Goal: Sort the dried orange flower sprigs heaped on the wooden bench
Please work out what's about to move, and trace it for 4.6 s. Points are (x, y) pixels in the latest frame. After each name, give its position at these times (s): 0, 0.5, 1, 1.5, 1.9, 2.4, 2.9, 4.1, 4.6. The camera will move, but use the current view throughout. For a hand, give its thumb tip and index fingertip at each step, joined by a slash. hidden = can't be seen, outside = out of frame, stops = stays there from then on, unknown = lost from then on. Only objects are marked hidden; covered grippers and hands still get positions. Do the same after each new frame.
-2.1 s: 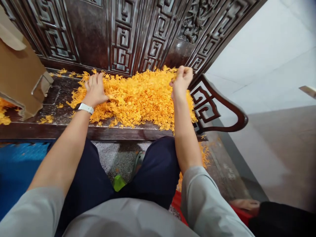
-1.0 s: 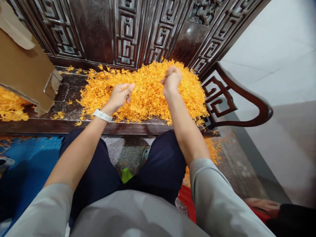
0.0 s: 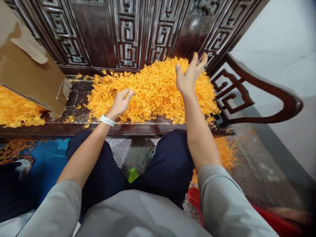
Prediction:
dried orange flower sprig: (126, 96) (126, 98) (128, 95) (125, 92) (130, 92) (132, 93) (135, 95) (135, 97) (135, 101)
left hand: (135, 93)/(132, 100) (132, 90)/(129, 102) (134, 89)/(131, 98) (130, 90)/(129, 95) (137, 94)/(133, 88) (132, 88)/(129, 92) (138, 94)/(136, 101) (139, 96)/(137, 102) (142, 104)/(138, 99)
right hand: (169, 66)/(172, 63) (176, 57)/(168, 69) (136, 87)/(140, 86) (179, 68)/(185, 64) (133, 89)/(144, 94) (131, 81)/(134, 91) (142, 77)/(145, 81) unknown

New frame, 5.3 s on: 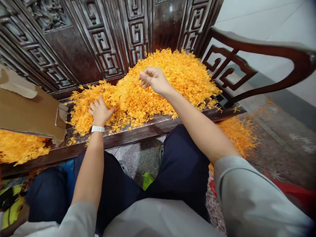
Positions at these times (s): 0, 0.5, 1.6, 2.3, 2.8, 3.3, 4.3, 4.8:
dried orange flower sprig: hidden hidden hidden hidden hidden hidden (119, 97) (114, 103)
left hand: (115, 108)/(100, 95) (126, 96)/(122, 95) (111, 88)/(115, 99) (117, 92)/(113, 102) (112, 92)/(111, 102) unknown
right hand: (135, 69)/(143, 78) (129, 72)/(132, 79) (124, 74)/(124, 87) (142, 77)/(146, 70) (119, 89)/(127, 93) (116, 111)/(128, 111) (119, 95)/(126, 96) (127, 86)/(129, 85)

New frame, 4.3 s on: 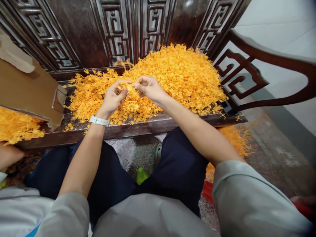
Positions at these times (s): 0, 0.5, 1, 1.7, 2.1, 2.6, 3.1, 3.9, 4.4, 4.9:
dried orange flower sprig: (128, 86) (120, 92) (124, 88) (108, 85) (119, 89) (123, 90) (125, 90) (122, 89) (131, 94) (129, 100)
left hand: (130, 89)/(129, 85) (126, 94)/(123, 95) (128, 85)/(124, 95) (113, 83)/(115, 93) (122, 88)/(124, 95) (124, 86)/(125, 93) (127, 91)/(125, 91) (124, 86)/(121, 94) (133, 95)/(125, 104) (130, 101)/(126, 108)
right hand: (129, 84)/(136, 87) (138, 76)/(140, 76) (151, 56)/(154, 62) (193, 50)/(191, 49) (130, 87)/(130, 82) (127, 89)/(126, 86) (128, 82)/(133, 81) (158, 63)/(156, 55) (144, 70)/(146, 80) (150, 70)/(147, 72)

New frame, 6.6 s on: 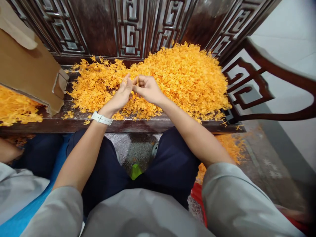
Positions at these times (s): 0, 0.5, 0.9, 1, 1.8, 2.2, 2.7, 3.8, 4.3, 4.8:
dried orange flower sprig: (135, 83) (137, 84) (126, 78) (124, 80) (130, 89) (118, 84) (119, 85) (126, 86) (125, 88) (126, 84)
left hand: (136, 83)/(136, 79) (140, 85)/(137, 91) (129, 74)/(126, 82) (126, 73)/(123, 81) (132, 90)/(128, 94) (123, 82)/(118, 83) (124, 87)/(119, 86) (131, 85)/(128, 86) (132, 91)/(127, 90) (131, 81)/(127, 83)
right hand: (124, 84)/(131, 86) (142, 60)/(146, 71) (136, 67)/(136, 78) (133, 74)/(135, 81) (166, 49)/(162, 67) (174, 53)/(178, 47) (143, 57)/(146, 74) (146, 74)/(146, 68) (185, 46)/(183, 54) (129, 83)/(134, 84)

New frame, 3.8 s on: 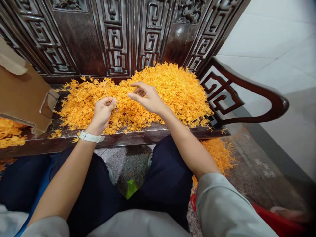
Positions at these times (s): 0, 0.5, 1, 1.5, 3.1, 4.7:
dried orange flower sprig: (114, 103) (113, 106) (113, 102) (99, 104) hidden hidden
branched orange flower sprig: hidden hidden hidden hidden (62, 91) (83, 98)
left hand: (118, 102)/(115, 103) (119, 108)/(115, 107) (118, 99)/(115, 100) (99, 94)/(98, 95) (80, 82)/(87, 86) (87, 87)/(91, 95)
right hand: (129, 93)/(130, 88) (162, 69)/(162, 74) (115, 102)/(121, 102) (146, 78)/(147, 80) (157, 76)/(166, 65) (100, 132)/(122, 132)

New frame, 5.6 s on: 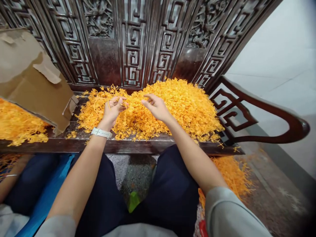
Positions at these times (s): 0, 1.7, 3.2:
right hand: (141, 102)/(143, 96) (115, 132)/(123, 134) (154, 93)/(155, 99)

